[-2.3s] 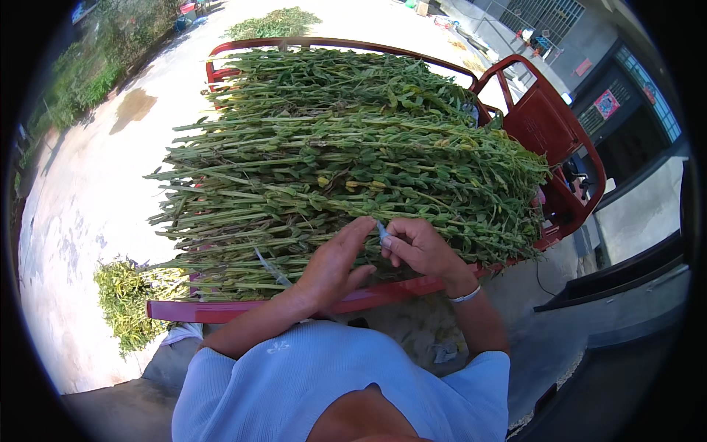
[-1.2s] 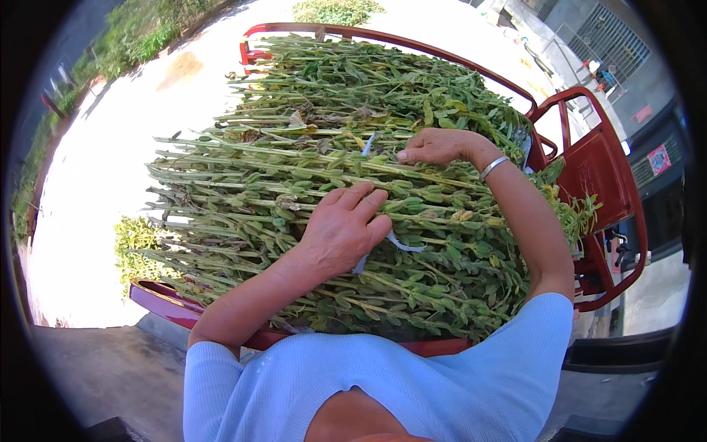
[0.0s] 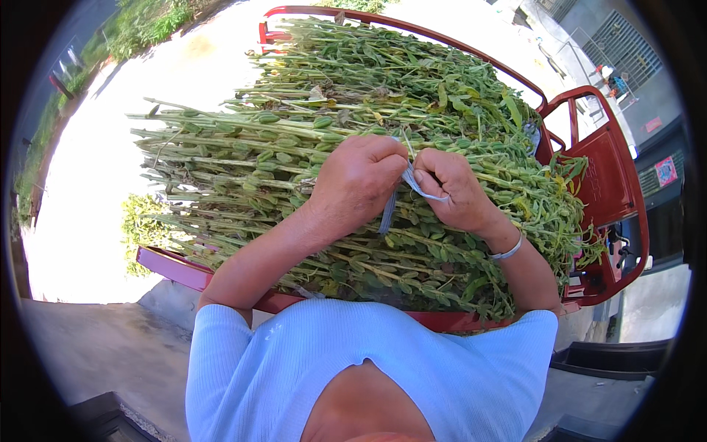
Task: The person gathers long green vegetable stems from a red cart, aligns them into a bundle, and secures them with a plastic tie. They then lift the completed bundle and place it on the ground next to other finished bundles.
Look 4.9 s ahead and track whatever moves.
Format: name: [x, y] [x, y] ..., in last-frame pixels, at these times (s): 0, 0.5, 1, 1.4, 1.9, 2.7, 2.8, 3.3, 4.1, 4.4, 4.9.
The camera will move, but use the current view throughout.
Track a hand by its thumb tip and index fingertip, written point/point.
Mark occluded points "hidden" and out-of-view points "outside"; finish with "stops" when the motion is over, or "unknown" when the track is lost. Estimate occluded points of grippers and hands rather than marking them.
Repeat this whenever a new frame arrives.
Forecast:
bundle of green sesame stems: [370, 177] [378, 183] [362, 199] [366, 191] [357, 189] [357, 192] [364, 195] [369, 195] [371, 190] [368, 206] [392, 209]
pale blue plastic tie: [404, 179] [395, 182] [417, 189] [426, 170] [411, 178] [386, 201] [387, 195] [393, 186] [389, 184] [392, 195] [389, 231]
left hand: [393, 177]/[399, 169] [401, 167]/[405, 159] [427, 175]/[424, 167] [441, 158]/[434, 152] [425, 170]/[421, 159] [384, 174]/[386, 165] [381, 170]/[383, 161] [385, 172]/[382, 157] [377, 158]/[372, 144] [379, 183]/[371, 169] [407, 218]/[387, 214]
right hand: [416, 176]/[426, 179] [417, 164]/[419, 170] [438, 173]/[438, 186] [430, 165]/[438, 180] [411, 170]/[421, 183] [400, 164]/[394, 143] [397, 167]/[390, 149] [412, 198]/[416, 198] [400, 185]/[400, 179] [390, 239]/[392, 236] [381, 270]/[385, 269]

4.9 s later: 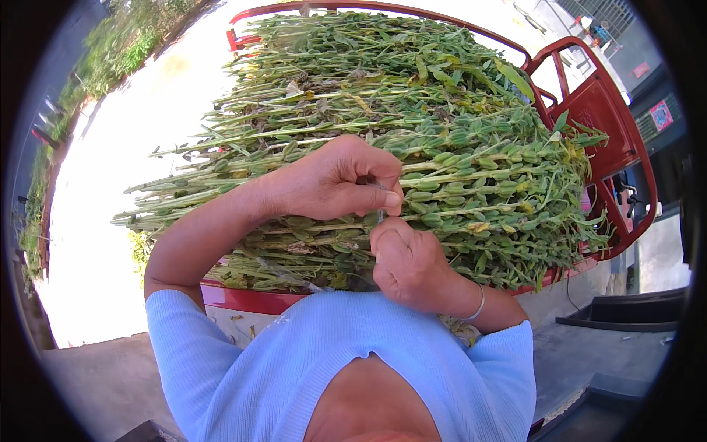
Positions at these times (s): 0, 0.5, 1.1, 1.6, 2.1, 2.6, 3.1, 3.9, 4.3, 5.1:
bundle of green sesame stems: [381, 193] [371, 209] [370, 202] [379, 209] [378, 198] [375, 201] [379, 195] [378, 193] [379, 198] [387, 192]
pale blue plastic tie: [381, 215] [379, 215] [379, 209] [382, 217] [378, 197] [379, 204] [388, 223] [381, 216] [380, 208] [380, 220]
left hand: [395, 200]/[375, 199] [395, 180]/[367, 176] [391, 160]/[364, 167] [406, 171]/[381, 169] [394, 258]/[381, 259] [384, 276]/[375, 271] [378, 225]/[380, 223] [377, 216]/[378, 205] [384, 218]/[380, 212] [368, 224]/[367, 222]
right hand: [381, 256]/[385, 255] [387, 265]/[390, 257] [386, 257]/[388, 255] [374, 259]/[379, 248] [377, 252]/[390, 244] [371, 255]/[382, 248] [392, 232]/[394, 239] [402, 204]/[403, 226] [402, 221]/[401, 198] [392, 243]/[400, 240]

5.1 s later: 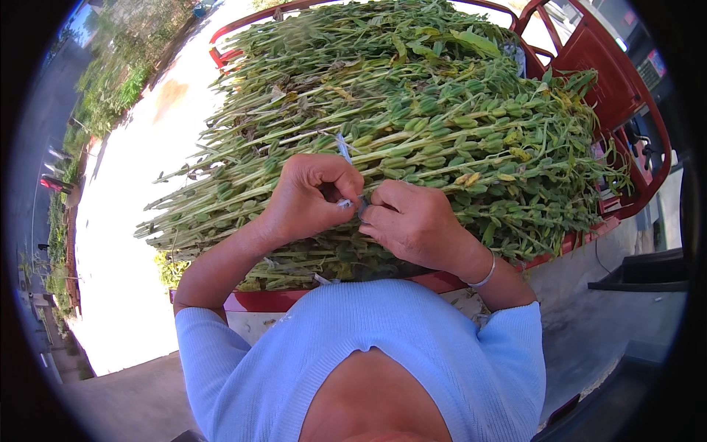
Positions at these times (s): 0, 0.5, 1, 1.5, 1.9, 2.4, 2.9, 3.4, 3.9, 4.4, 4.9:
bundle of green sesame stems: [359, 171] [365, 179] [363, 185] [366, 178] [375, 171] [370, 182] [303, 209] [158, 292] [131, 230] [184, 251] [217, 259]
pale blue plastic tie: [358, 201] [355, 183] [358, 179] [353, 170] [353, 170] [396, 194] [333, 263] [185, 323] [138, 253] [196, 253] [231, 267]
left hand: [348, 207]/[344, 204] [347, 185]/[350, 190] [340, 212]/[343, 212] [333, 195]/[326, 132] [323, 166]/[323, 122] [343, 236]/[318, 162] [245, 333]/[189, 277] [168, 388]/[115, 337] [88, 302]/[91, 270] [153, 274]/[158, 271] [212, 298]/[219, 305]
right hand: [374, 222]/[381, 217] [367, 174]/[357, 167] [378, 153]/[380, 151] [390, 186]/[386, 162] [419, 220]/[398, 214] [459, 225]/[403, 191] [338, 354]/[338, 178] [186, 392]/[168, 314] [101, 257]/[104, 239] [156, 258]/[159, 252] [207, 266]/[215, 255]

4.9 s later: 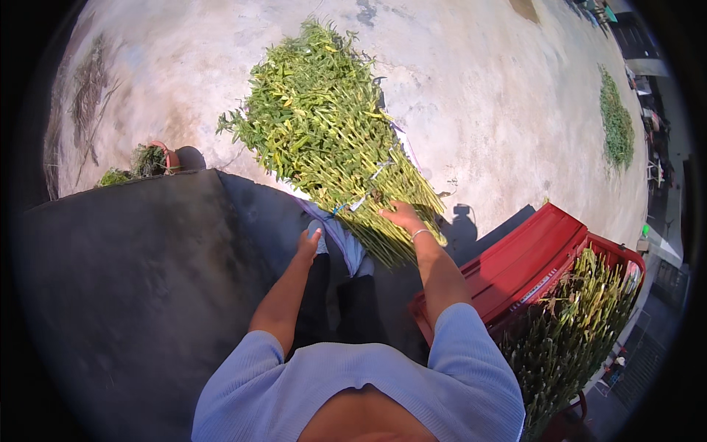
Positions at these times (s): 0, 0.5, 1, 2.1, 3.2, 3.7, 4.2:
white woven sack: [340, 234] [340, 234] [340, 234] [340, 234] [340, 234] [340, 234] [244, 116]
left hand: [319, 229]/[306, 230] [276, 252]/[275, 258] [331, 249]/[329, 248] [156, 176]/[158, 181] outside [338, 31]/[347, 31] [320, 52]/[326, 51]
right hand: [379, 213]/[393, 202] [407, 319]/[410, 314] [390, 355]/[389, 357] [318, 143]/[322, 148] [179, 66]/[179, 69] [227, 98]/[225, 100] [248, 111]/[244, 114]

